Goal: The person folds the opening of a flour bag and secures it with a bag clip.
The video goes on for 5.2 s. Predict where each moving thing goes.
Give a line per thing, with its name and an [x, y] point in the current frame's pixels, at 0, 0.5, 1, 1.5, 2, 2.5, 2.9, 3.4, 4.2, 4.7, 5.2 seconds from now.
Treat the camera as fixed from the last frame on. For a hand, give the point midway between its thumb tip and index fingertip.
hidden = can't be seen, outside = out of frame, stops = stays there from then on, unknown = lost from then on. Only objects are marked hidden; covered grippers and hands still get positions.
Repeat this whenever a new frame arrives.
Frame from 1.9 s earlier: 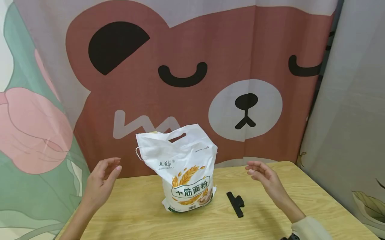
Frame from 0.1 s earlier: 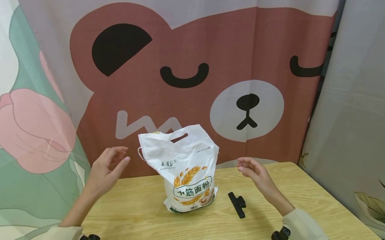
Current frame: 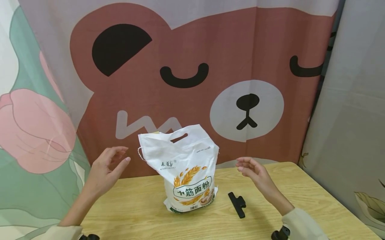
left hand: [129, 155] [129, 154] [130, 155] [130, 154] [133, 151] [137, 147] [140, 144] [143, 143] [150, 142] [153, 142] [157, 141]
right hand: [241, 165] [241, 164] [240, 164] [239, 163] [237, 163] [236, 162] [235, 162] [234, 162] [235, 159] stops

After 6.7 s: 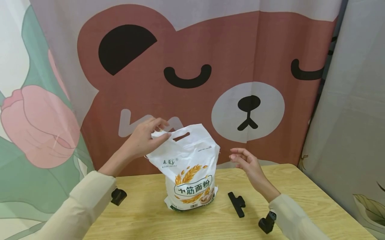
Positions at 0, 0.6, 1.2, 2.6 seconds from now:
left hand: [171, 132] [175, 126] [176, 123] [185, 123]
right hand: [234, 154] [235, 152] [235, 150] [227, 148]

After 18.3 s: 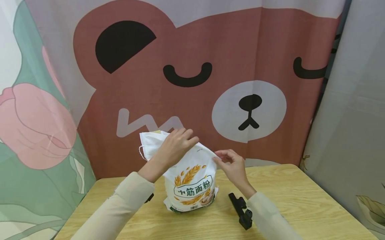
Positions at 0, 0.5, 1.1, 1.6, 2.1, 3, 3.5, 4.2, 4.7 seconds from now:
right hand: [217, 157] [221, 158] [224, 159] [229, 161] [232, 163] [236, 173] [237, 179] [240, 187] [242, 192]

